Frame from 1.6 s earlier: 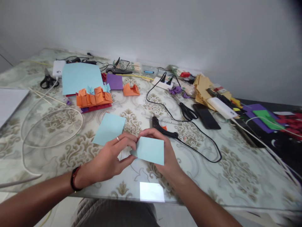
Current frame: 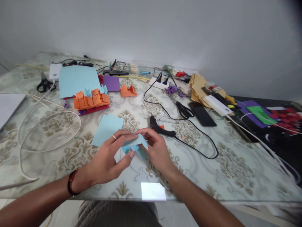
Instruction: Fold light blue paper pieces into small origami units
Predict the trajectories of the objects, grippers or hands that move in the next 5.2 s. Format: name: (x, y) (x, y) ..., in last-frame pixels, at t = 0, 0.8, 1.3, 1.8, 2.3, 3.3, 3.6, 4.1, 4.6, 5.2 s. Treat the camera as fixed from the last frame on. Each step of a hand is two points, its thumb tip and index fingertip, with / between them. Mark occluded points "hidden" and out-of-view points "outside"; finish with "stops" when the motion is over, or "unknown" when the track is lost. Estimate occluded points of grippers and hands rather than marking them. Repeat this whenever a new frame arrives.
folded light blue origami paper: (135, 145) (140, 149) (142, 157) (142, 155) (139, 147) (129, 147) (129, 145) (126, 149) (129, 162) (128, 167)
left hand: (132, 151)/(139, 138) (131, 150)/(138, 143) (134, 149)/(134, 145) (133, 148)/(131, 149) (139, 161)/(136, 133) (123, 139)/(130, 141) (123, 140)/(128, 135) (120, 144)/(127, 135) (130, 151)/(127, 142) (131, 157)/(134, 151)
right hand: (133, 139)/(135, 136) (139, 139)/(134, 135) (134, 147)/(133, 145) (133, 147)/(133, 147) (139, 140)/(136, 137) (132, 143)/(135, 139) (133, 142)/(136, 137) (133, 149)/(137, 139) (134, 161)/(138, 154) (134, 164)/(138, 156)

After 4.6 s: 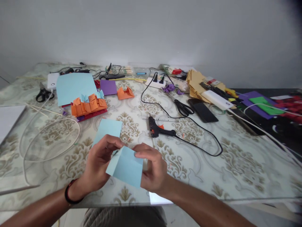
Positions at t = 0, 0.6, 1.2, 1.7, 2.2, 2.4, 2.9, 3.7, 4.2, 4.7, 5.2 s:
folded light blue origami paper: (126, 166) (125, 172) (130, 159) (128, 150) (129, 148) (129, 148) (127, 148) (128, 146) (128, 148) (129, 149) (127, 157)
left hand: (126, 156)/(124, 146) (127, 162)/(131, 155) (127, 154)/(130, 147) (122, 147)/(129, 139) unknown
right hand: (132, 165)/(134, 158) (133, 168)/(134, 160) (135, 155)/(134, 148) (147, 145)/(134, 138) (134, 140)/(135, 141) (133, 141)/(134, 141) (131, 144)/(134, 144) (131, 144)/(138, 147) (130, 146)/(140, 148) (133, 140)/(136, 145) (129, 145)/(130, 148)

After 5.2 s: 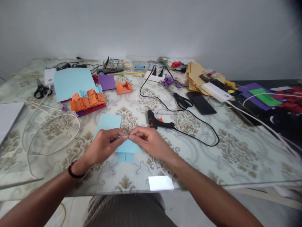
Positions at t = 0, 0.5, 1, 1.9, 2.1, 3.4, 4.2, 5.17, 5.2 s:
folded light blue origami paper: (127, 148) (129, 150) (129, 147) (125, 143) (125, 146) (130, 146) (136, 147) (130, 144) (130, 143)
left hand: (127, 137)/(125, 142) (127, 138)/(127, 145) (127, 139)/(126, 143) (123, 134)/(123, 138) (125, 136)/(127, 138) (124, 136)/(123, 140) (125, 139)/(125, 144) (128, 139)/(116, 144) (127, 138)/(116, 144)
right hand: (129, 137)/(130, 140) (129, 138)/(129, 139) (133, 137)/(134, 137) (138, 132)/(139, 132) (132, 134)/(132, 136) (133, 134)/(133, 136) (134, 133)/(135, 135) (128, 140)/(137, 143) (128, 139)/(138, 142)

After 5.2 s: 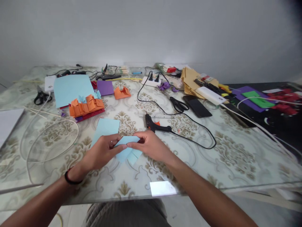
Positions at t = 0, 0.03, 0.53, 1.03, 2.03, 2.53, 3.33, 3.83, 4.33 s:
folded light blue origami paper: (128, 148) (128, 148) (128, 148) (130, 151) (128, 152) (124, 131) (124, 145) (123, 147) (124, 153)
left hand: (126, 144)/(115, 149) (125, 143)/(114, 149) (123, 139)/(119, 148) (120, 140)/(123, 142) (123, 142)/(121, 150) (120, 136)/(119, 140) (122, 140)/(121, 140) (120, 140)/(125, 137) (119, 144)/(124, 149)
right hand: (126, 144)/(135, 147) (126, 144)/(136, 147) (128, 141)/(129, 139) (134, 138)/(129, 142) (129, 140)/(129, 145) (133, 136)/(131, 131) (124, 144)/(134, 149) (130, 141)/(127, 139) (130, 147)/(130, 147)

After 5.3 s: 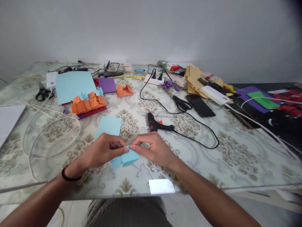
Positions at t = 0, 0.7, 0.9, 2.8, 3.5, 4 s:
folded light blue origami paper: (126, 156) (127, 151) (124, 144) (129, 154) stops
left hand: (130, 149)/(127, 155) (128, 142)/(125, 144) (123, 136)/(121, 130) (124, 150)/(126, 154) (125, 143)/(128, 142) (126, 145)/(126, 145)
right hand: (130, 146)/(133, 153) (130, 143)/(130, 137) (132, 141)/(132, 134) (131, 149)/(133, 155) (133, 142)/(133, 143) (133, 143)/(132, 146)

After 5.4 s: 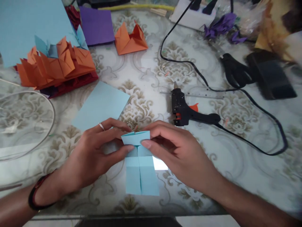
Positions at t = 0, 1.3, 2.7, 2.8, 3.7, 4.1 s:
folded light blue origami paper: (140, 163) (135, 159) (134, 159) (134, 159) (133, 153) (133, 157)
left hand: (132, 145)/(132, 142) (130, 145)/(120, 152) (131, 142)/(119, 147) (131, 143)/(118, 147) (128, 144)/(125, 162) (132, 147)/(114, 160)
right hand: (143, 141)/(145, 147) (135, 149)/(148, 144) (137, 141)/(140, 131) (138, 142)/(140, 131) (137, 146)/(142, 140) (134, 147)/(139, 140)

